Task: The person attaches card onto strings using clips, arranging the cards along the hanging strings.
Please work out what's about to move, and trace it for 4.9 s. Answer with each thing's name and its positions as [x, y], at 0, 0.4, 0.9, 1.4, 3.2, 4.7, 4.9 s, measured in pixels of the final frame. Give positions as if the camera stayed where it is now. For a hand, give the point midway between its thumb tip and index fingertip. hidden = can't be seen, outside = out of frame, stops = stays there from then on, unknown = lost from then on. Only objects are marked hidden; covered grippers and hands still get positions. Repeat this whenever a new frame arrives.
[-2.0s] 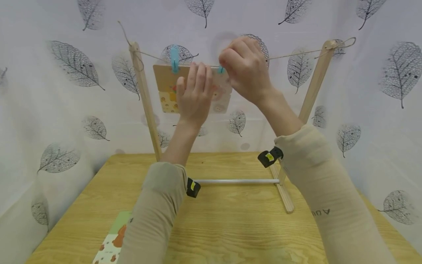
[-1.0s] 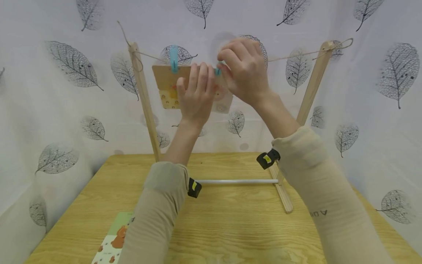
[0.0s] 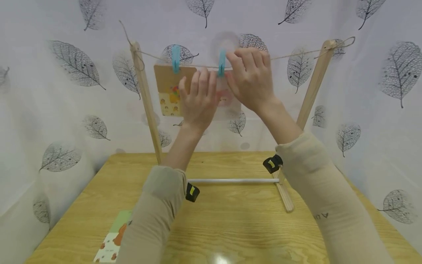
green and white cartoon card: [117, 237] [117, 237] [117, 237] [117, 237] [117, 237] [123, 235] [126, 233]
silver metal clip: hidden hidden [312, 205] [312, 205] [312, 205] [311, 199] [312, 196]
left hand: [216, 78] [205, 83] [193, 103] [171, 125] [126, 222] [126, 219] [125, 215]
right hand: [228, 61] [234, 75] [242, 96] [260, 123] unknown

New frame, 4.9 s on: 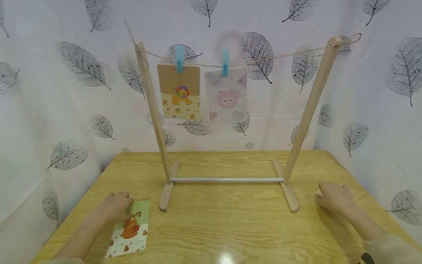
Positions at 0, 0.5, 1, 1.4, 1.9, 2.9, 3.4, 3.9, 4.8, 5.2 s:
green and white cartoon card: [130, 229] [133, 219] [150, 213] [166, 210] [199, 194] [237, 163] [250, 141] [258, 122] [282, 107] [284, 102]
silver metal clip: [317, 195] [319, 185] [313, 176] [303, 174] [294, 170] [297, 147] [304, 135] [306, 127] [326, 119] [333, 109]
left hand: [130, 213] [131, 202] [146, 195] [161, 192] [191, 178] [228, 144] [242, 121] [249, 103] [271, 85] [273, 79]
right hand: [321, 196] [320, 185] [312, 178] [305, 173] [295, 169] [295, 147] [302, 134] [305, 126] [319, 116] [325, 105]

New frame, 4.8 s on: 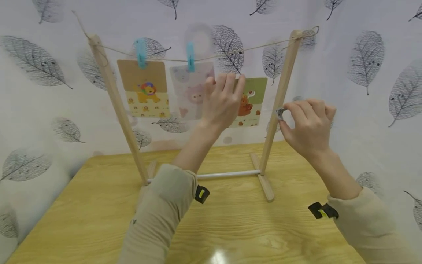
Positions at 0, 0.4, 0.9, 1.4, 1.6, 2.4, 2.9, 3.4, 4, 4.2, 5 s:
green and white cartoon card: [247, 102] [248, 97] [243, 92] [242, 92] [240, 92] [239, 87] [239, 81] stops
silver metal clip: [280, 114] [284, 103] [278, 81] [267, 59] [262, 56] [246, 54] [246, 54] [245, 56] [246, 57] [245, 59] [247, 56]
left hand: [237, 80] [239, 74] [233, 72] [230, 73] [228, 73] [229, 68] [230, 62] [231, 62] [231, 63] [233, 65] [235, 64]
right hand: [284, 110] [289, 99] [284, 77] [272, 54] [265, 49] [250, 48] stops

